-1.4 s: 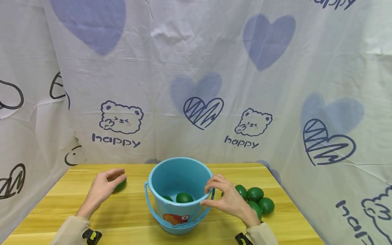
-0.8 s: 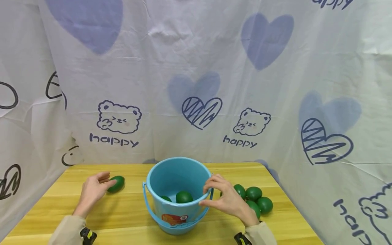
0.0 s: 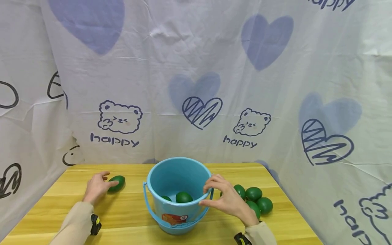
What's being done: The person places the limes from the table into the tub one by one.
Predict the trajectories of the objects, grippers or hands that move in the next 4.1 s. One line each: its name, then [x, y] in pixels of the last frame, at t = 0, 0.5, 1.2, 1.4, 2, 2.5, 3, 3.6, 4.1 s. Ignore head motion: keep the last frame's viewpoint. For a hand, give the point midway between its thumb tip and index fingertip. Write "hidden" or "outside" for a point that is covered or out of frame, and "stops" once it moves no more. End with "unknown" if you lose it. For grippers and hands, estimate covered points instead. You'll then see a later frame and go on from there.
green lime: [116, 184] [116, 182] [115, 181] [112, 179] [114, 173] [117, 173] [121, 167] [131, 164] [140, 162]
left hand: [117, 174] [120, 176] [121, 176] [119, 176] [125, 169] [128, 169] [134, 164] [143, 160] [150, 159]

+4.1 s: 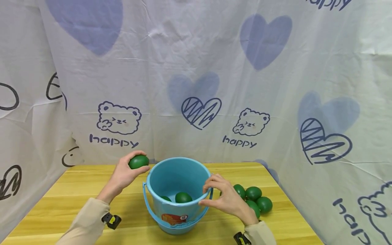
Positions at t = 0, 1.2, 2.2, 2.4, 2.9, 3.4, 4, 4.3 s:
green lime: [139, 162] [160, 166] [161, 165] [161, 165] [175, 192] stops
left hand: [149, 159] [165, 165] [165, 162] [166, 162] [165, 162] [163, 165] [164, 178] [163, 189]
right hand: [200, 195] [200, 194] [200, 194] [200, 194] [200, 194] [200, 194] [209, 184] [221, 177]

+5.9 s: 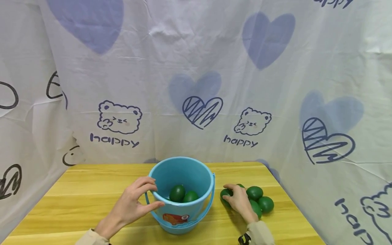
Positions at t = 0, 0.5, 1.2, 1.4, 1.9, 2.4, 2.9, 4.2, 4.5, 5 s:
green lime: [227, 197] [224, 198] [222, 193] [223, 187] [225, 173] [222, 166] [212, 165] [190, 169] [187, 169] [169, 189]
right hand: [221, 186] [218, 189] [215, 186] [215, 181] [216, 166] [215, 161] [203, 161] [183, 167] stops

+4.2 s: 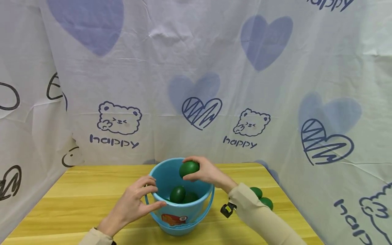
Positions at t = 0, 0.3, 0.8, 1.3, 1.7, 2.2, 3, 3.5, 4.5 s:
green lime: [189, 169] [186, 170] [168, 190] stops
green lime: [253, 209] [253, 209] [253, 209] [253, 209] [253, 209] [253, 209] [253, 209] [252, 209] [245, 209]
right hand: [182, 167] [181, 166] [181, 168] [190, 163] [203, 160] [215, 165] [240, 186] [244, 199] [237, 205]

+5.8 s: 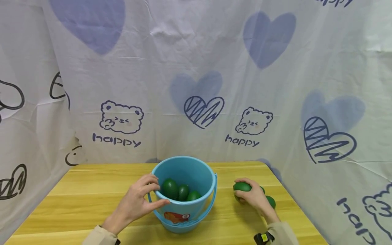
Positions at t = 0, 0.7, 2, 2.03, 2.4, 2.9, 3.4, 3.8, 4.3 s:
green lime: [242, 188] [239, 178] [223, 165] [222, 165] [215, 163] [207, 163] [204, 162] [193, 187] [193, 187]
right hand: [231, 183] [229, 173] [216, 162] [216, 162] [209, 159] [203, 159] [199, 158] [200, 157] [206, 158]

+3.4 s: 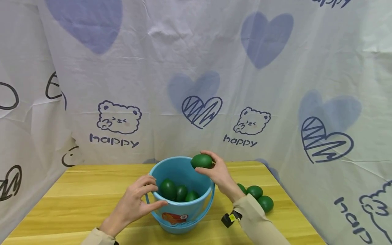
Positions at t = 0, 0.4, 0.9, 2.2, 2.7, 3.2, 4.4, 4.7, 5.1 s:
green lime: [202, 162] [191, 188] stops
green lime: [265, 203] [265, 203] [265, 203] [265, 203] [265, 203] [264, 204] [272, 203] [274, 196] [269, 187]
right hand: [197, 158] [198, 157] [204, 158] [243, 179] [261, 186] [263, 194] [265, 193] [265, 184] [260, 176]

